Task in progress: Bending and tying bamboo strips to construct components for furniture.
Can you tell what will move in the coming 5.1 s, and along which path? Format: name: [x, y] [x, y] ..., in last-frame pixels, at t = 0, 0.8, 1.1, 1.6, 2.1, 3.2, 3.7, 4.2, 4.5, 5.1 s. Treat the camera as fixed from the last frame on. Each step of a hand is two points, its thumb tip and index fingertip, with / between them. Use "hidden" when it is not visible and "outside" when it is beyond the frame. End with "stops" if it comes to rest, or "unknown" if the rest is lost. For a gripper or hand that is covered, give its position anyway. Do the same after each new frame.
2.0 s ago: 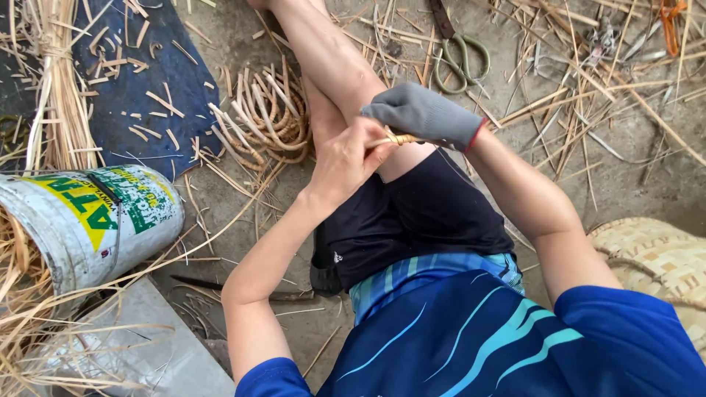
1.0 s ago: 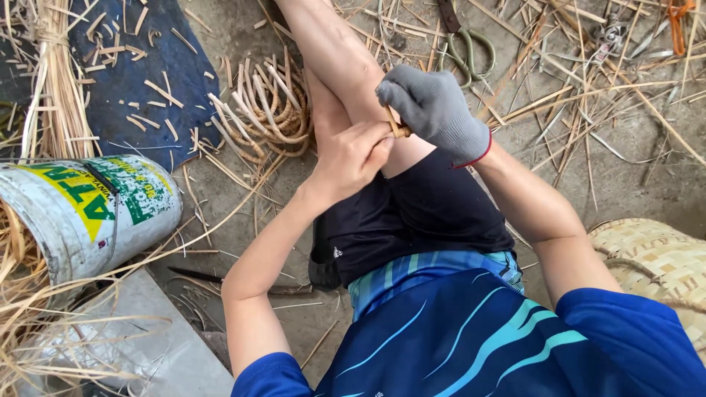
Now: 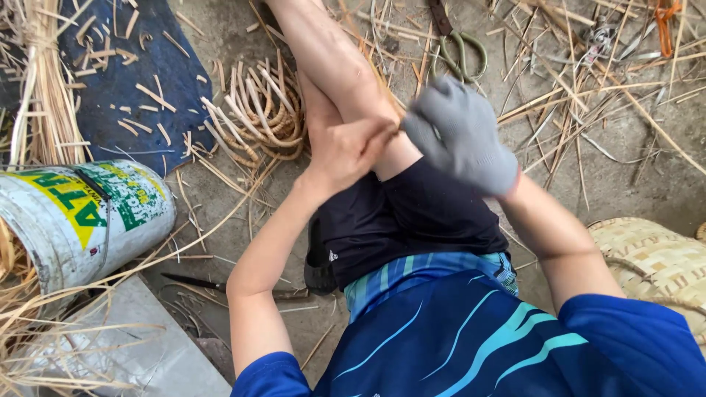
U-shaped bamboo rod: [394, 130] [393, 107] [388, 101] [397, 112] [412, 135] [400, 118] [411, 118] [419, 119] [411, 99] [422, 126]
thin bamboo binding strip: [388, 97] [385, 125] [401, 100] [403, 133] [426, 134] [425, 130] [533, 123] [434, 132] [415, 134] [434, 124]
left hand: [389, 133]/[391, 124] [378, 113]/[385, 118] [372, 104]/[380, 115] [388, 119]/[394, 114] [411, 142]/[402, 130] [399, 127]/[391, 121] [409, 126]/[417, 118] [412, 123]/[412, 111] [402, 109]/[405, 108] [423, 133]/[413, 120]
right hand: [402, 123]/[414, 117] [390, 148]/[396, 122] [410, 148]/[415, 146] [404, 148]/[413, 147] [384, 115]/[395, 116] [383, 78]/[393, 73] [414, 128]/[445, 126] [399, 93]/[404, 91] [410, 157]/[424, 147] [397, 108]/[412, 110]

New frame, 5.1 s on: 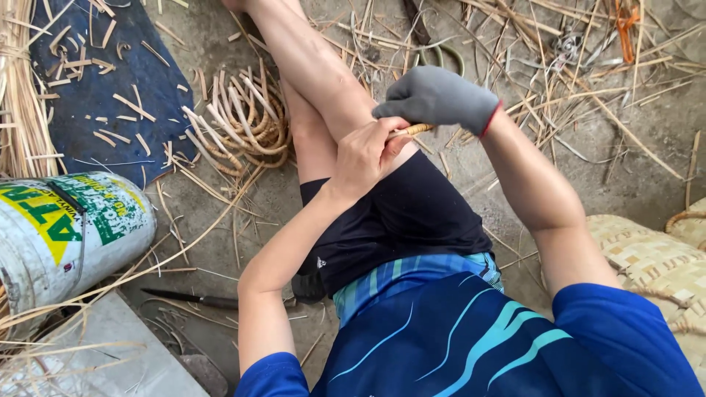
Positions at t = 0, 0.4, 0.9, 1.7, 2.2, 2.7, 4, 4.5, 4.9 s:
U-shaped bamboo rod: [409, 130] [400, 107] [411, 129] [418, 127] [400, 108] [415, 130] [351, 125] [348, 135] [351, 142]
thin bamboo binding strip: [420, 128] [400, 134] [424, 127] [412, 116] [408, 134] [552, 133] [365, 139] [351, 143] [452, 231]
left hand: [410, 137]/[400, 125] [389, 115]/[394, 120] [408, 135]/[397, 114] [415, 136]/[410, 129] [395, 116]/[398, 113] [404, 128]/[413, 134] [350, 144]/[351, 128] [351, 148]/[335, 136] [339, 153]/[342, 147]
right hand: [384, 114]/[398, 115] [394, 167]/[405, 151] [389, 107]/[406, 110] [402, 99]/[420, 93] [404, 87]/[425, 85] [402, 109]/[424, 104] [364, 143]/[360, 112] [357, 141]/[345, 122] [360, 153]/[357, 134]

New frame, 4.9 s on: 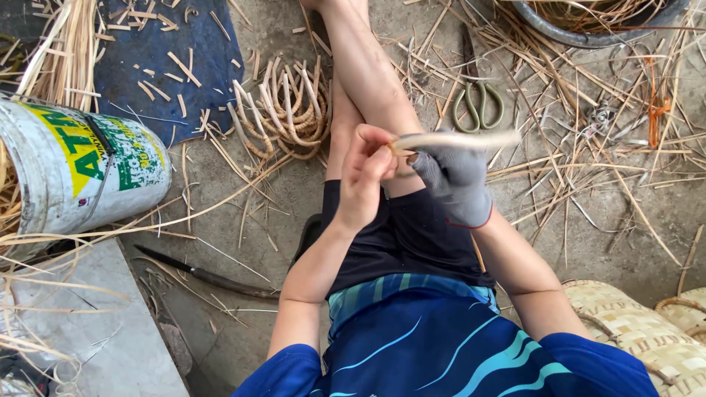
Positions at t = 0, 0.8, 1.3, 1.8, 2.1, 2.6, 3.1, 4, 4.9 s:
U-shaped bamboo rod: [399, 143] [393, 130] [405, 175] [393, 125] [390, 129] [415, 185] [397, 126] [406, 132] [395, 127]
thin bamboo binding strip: [477, 249] [404, 160] [422, 139] [416, 140] [403, 150] [429, 155] [404, 146] [420, 150] [407, 154]
left hand: [386, 150]/[389, 145] [385, 132]/[392, 128] [410, 186]/[408, 167] [395, 132]/[390, 121] [386, 140]/[383, 122] [406, 184]/[411, 178] [391, 133]/[388, 121] [403, 136]/[405, 126] [389, 133]/[390, 122]
right hand: [407, 155]/[407, 137] [419, 206]/[426, 193] [440, 106]/[445, 102] [430, 158]/[444, 146] [423, 177]/[421, 182] [438, 136]/[430, 128] [429, 190]/[425, 171] [439, 190]/[443, 176] [434, 203]/[436, 189]

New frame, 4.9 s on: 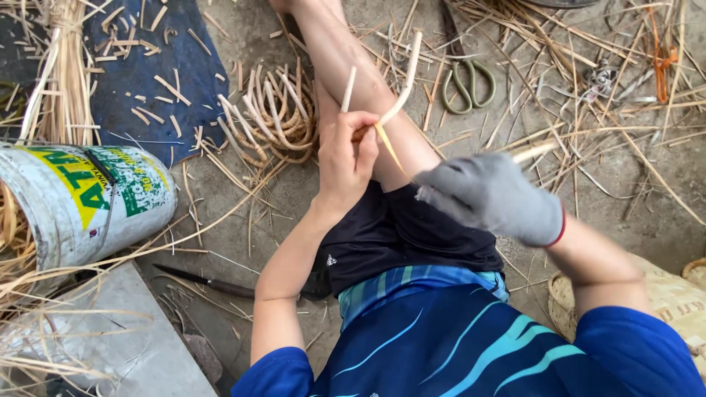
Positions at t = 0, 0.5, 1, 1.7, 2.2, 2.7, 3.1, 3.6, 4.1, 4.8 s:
U-shaped bamboo rod: [378, 124] [398, 170] [384, 125] [384, 125] [380, 143] [390, 182] [379, 129] [389, 182] [382, 137] [387, 199]
thin bamboo binding strip: [390, 150] [395, 170] [399, 147] [454, 218] [421, 226] [403, 157] [388, 150] [397, 156] [395, 153] [400, 171]
left hand: [372, 130]/[372, 119] [385, 171]/[393, 164] [377, 134]/[377, 122] [384, 133]/[377, 123] [378, 149]/[370, 139] [390, 186]/[387, 171] [371, 135]/[372, 125] [386, 184]/[384, 179] [383, 142]/[383, 127] [388, 199]/[386, 191]
right hand: [423, 197]/[424, 183] [423, 173]/[418, 161] [428, 179]/[428, 158] [428, 131]/[389, 142] [397, 154]/[379, 136] [422, 144]/[407, 126] [408, 177]/[415, 170] [415, 135]/[410, 123] [415, 187]/[417, 174] [415, 168]/[416, 161]

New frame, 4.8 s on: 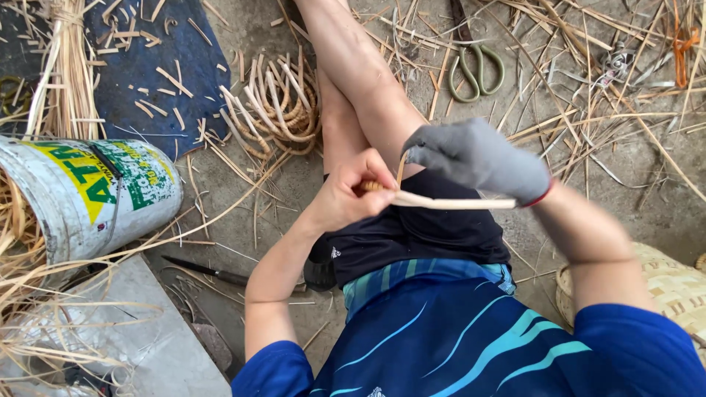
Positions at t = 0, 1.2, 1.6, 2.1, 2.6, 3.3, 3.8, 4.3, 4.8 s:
U-shaped bamboo rod: [388, 195] [387, 140] [396, 155] [387, 189] [404, 226] [404, 223] [406, 223] [409, 228] [409, 236]
thin bamboo binding strip: [400, 168] [400, 150] [410, 159] [423, 196] [421, 231] [421, 229] [425, 224] [423, 224] [431, 232]
left hand: [389, 196]/[387, 187] [383, 145]/[381, 135] [384, 161]/[385, 151] [398, 192]/[400, 192] [403, 226]/[412, 228] [401, 221]/[413, 221] [404, 223]/[416, 218] [408, 230]/[416, 224] [406, 235]/[420, 230]
right hand: [416, 163]/[416, 157] [422, 176]/[425, 157] [428, 165]/[428, 159] [432, 208]/[415, 197] [431, 230]/[448, 239] [434, 229]/[442, 233] [436, 225]/[433, 230] [421, 213]/[414, 234] [438, 213]/[434, 226]

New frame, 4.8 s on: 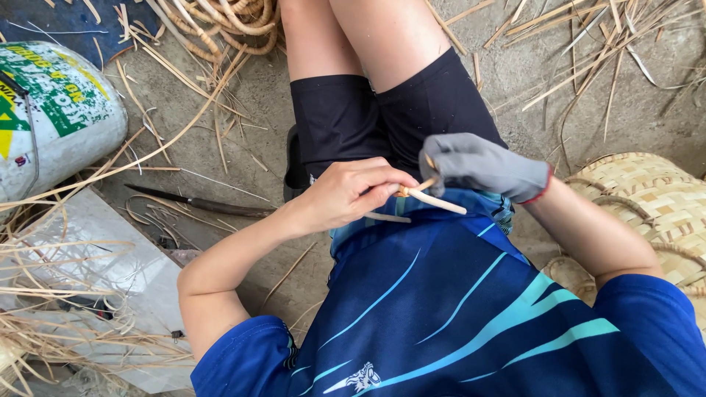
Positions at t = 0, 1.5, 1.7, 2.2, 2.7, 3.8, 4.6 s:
U-shaped bamboo rod: [399, 191] [403, 179] [403, 182] [399, 167] [390, 11] outside outside
thin bamboo binding strip: [426, 183] [422, 181] [416, 184] [408, 166] outside outside outside
left hand: [395, 189]/[413, 183] [400, 178]/[415, 173] [396, 175]/[412, 177] [394, 158]/[404, 160] [385, 8]/outside outside outside
right hand: [435, 160]/[429, 174] [425, 182]/[422, 186] [424, 190]/[424, 192] [402, 189]/[419, 160] [430, 24]/outside outside [376, 30]/[376, 21]

